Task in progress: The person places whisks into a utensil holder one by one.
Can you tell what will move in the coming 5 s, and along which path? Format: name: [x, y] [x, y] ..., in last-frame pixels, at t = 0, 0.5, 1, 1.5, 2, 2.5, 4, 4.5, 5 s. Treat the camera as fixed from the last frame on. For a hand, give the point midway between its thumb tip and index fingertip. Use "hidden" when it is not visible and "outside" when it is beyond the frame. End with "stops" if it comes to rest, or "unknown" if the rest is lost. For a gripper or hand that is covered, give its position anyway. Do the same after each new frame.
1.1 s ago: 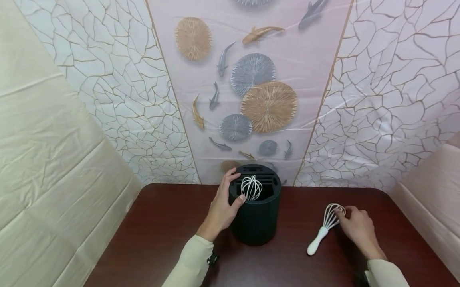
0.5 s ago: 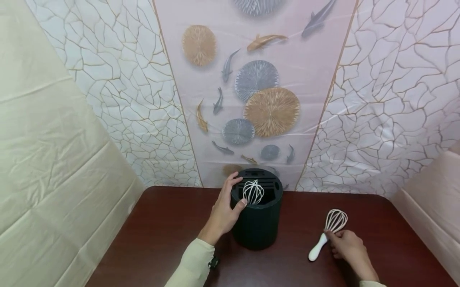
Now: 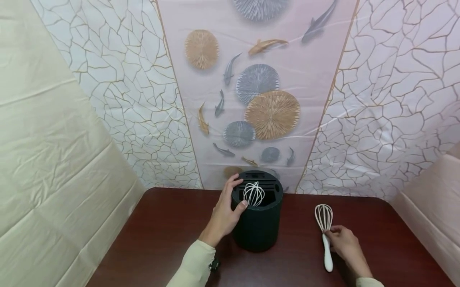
white whisk: [326, 235] [321, 235] [312, 229] [303, 230] [298, 226] [297, 216] [304, 187] [307, 177] [301, 166]
right hand: [330, 228] [322, 234] [316, 227] [306, 228] [302, 224] [301, 214] [306, 186] [308, 176] [301, 169]

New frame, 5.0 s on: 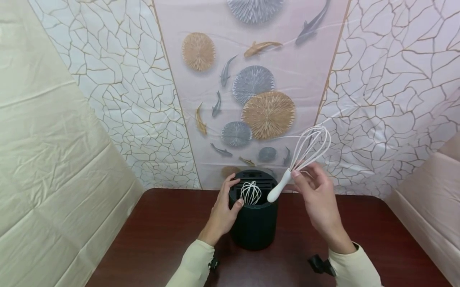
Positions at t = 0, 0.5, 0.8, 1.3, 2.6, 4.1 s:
white whisk: [296, 165] [280, 174] [273, 177] [270, 182] [266, 191] [262, 195]
right hand: [296, 168] [281, 174] [275, 178] [274, 179] [270, 183] unknown

